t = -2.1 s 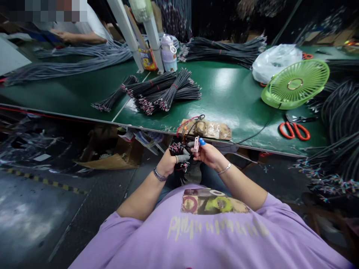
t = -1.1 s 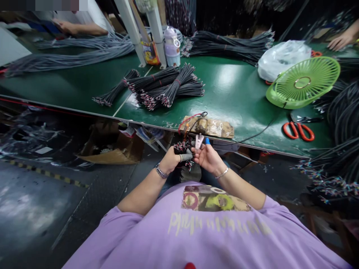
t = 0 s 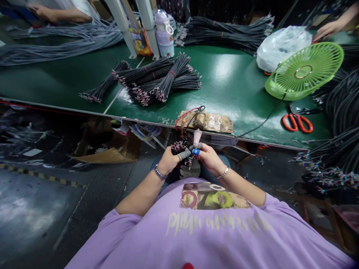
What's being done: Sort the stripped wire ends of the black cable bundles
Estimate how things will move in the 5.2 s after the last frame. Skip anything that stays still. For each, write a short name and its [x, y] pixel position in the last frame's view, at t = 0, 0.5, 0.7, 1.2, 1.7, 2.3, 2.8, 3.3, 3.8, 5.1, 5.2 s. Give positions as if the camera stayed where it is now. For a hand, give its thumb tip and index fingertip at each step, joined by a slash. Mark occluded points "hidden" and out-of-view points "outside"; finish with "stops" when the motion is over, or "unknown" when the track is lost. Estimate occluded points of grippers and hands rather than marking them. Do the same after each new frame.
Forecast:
left hand: [192, 153]/[190, 153] [193, 157]/[189, 154] [193, 157]/[190, 153] [193, 157]/[191, 154] [193, 156]/[191, 154] [190, 153]/[186, 147] [190, 155]/[187, 151] [191, 148]/[186, 144] [193, 149]/[189, 144] [192, 157]/[189, 156] [192, 159]/[190, 157]
right hand: [192, 151]/[193, 149] [198, 147]/[196, 150] [197, 150]/[195, 151] [197, 151]/[196, 151] [197, 151]/[195, 151] [193, 156]/[193, 152] [199, 141]/[196, 147] [200, 130]/[193, 137] [203, 131]/[194, 140] [193, 154]/[193, 152] [194, 156]/[193, 153]

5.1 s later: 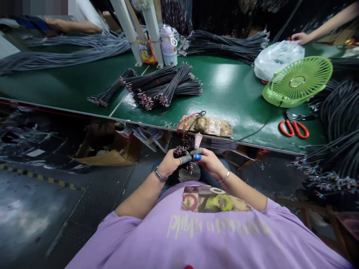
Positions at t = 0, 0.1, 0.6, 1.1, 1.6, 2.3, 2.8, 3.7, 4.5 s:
left hand: [193, 159]/[190, 159] [193, 161]/[191, 159] [193, 159]/[191, 157] [192, 155]/[190, 152] [196, 154]/[194, 150] [194, 156]/[192, 156] [194, 161]/[194, 153] [194, 159]/[192, 157] [193, 161]/[190, 153]
right hand: [194, 157]/[194, 154] [195, 159]/[194, 156] [198, 151]/[196, 154] [202, 136]/[194, 144] [199, 134]/[194, 139] [201, 146]/[197, 151] [188, 160]/[191, 155] [199, 149]/[198, 153] [195, 160]/[196, 160]

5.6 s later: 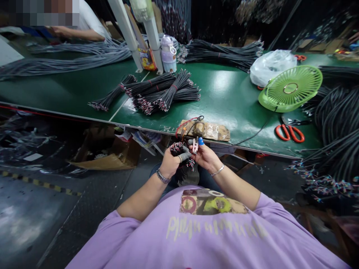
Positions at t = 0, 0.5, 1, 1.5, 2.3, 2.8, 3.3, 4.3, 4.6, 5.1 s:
black cable bundle with stripped ends: [178, 152] [178, 153] [181, 157] [181, 158] [183, 159] [181, 159] [182, 160] [182, 160] [182, 160] [179, 158]
left hand: [192, 154]/[187, 152] [191, 158]/[187, 155] [192, 162]/[190, 155] [192, 164]/[191, 161] [194, 164]/[191, 163] [193, 165]/[190, 164] [193, 164]/[187, 163] [192, 163]/[188, 162] [192, 163]/[186, 162] [189, 162]/[185, 159]
right hand: [198, 137]/[193, 143] [202, 143]/[195, 148] [190, 161]/[191, 159] [190, 159]/[192, 158] [191, 161]/[193, 158] [192, 162]/[191, 160] [198, 155]/[195, 158] [196, 159]/[195, 158] [194, 161]/[193, 158] [194, 157]/[193, 159]

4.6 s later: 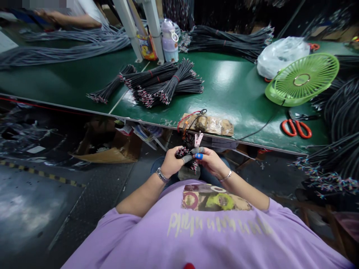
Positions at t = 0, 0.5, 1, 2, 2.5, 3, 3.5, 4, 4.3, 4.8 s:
left hand: [193, 158]/[188, 156] [191, 157]/[187, 153] [193, 163]/[191, 158] [198, 154]/[195, 148] [196, 158]/[193, 155] stops
right hand: [196, 156]/[195, 152] [197, 151]/[195, 154] [194, 155]/[195, 157] [201, 131]/[196, 138] [203, 141]/[198, 148] [201, 149]/[195, 152] [197, 157]/[196, 153] [197, 159]/[196, 155] [194, 156]/[195, 155] [196, 156]/[197, 156]

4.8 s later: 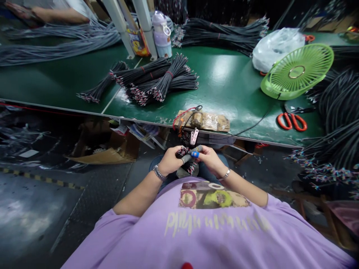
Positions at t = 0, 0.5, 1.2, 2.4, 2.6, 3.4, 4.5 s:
black cable bundle with stripped ends: [183, 154] [181, 153] [180, 153] [178, 151] [179, 151] [180, 154] [176, 150]
left hand: [191, 157]/[190, 155] [193, 155]/[189, 156] [192, 156]/[189, 156] [191, 154]/[188, 155] [191, 154]/[188, 156] [193, 158]/[189, 157] [188, 155]/[184, 150]
right hand: [193, 153]/[194, 154] [197, 150]/[195, 150] [196, 150]/[195, 151] [192, 156]/[191, 152] [194, 154]/[192, 152] [194, 147]/[195, 152] [197, 141]/[199, 144]

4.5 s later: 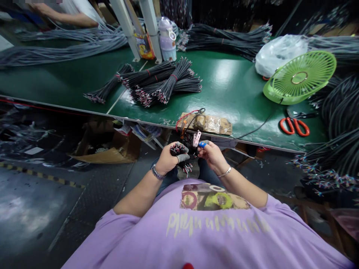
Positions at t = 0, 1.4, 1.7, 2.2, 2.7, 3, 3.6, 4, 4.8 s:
left hand: [190, 157]/[186, 151] [190, 151]/[187, 150] [193, 158]/[191, 151] [193, 159]/[190, 157] [195, 159]/[193, 158] [193, 157]/[190, 156] [194, 159]/[191, 159] [193, 157]/[190, 157] [190, 158]/[190, 154]
right hand: [200, 143]/[201, 146] [201, 145]/[198, 154] [191, 156]/[192, 152] [191, 153]/[192, 153] [192, 158]/[190, 154] [200, 149]/[197, 152] [198, 150]/[198, 152] [197, 154]/[196, 152] [195, 157]/[196, 157]

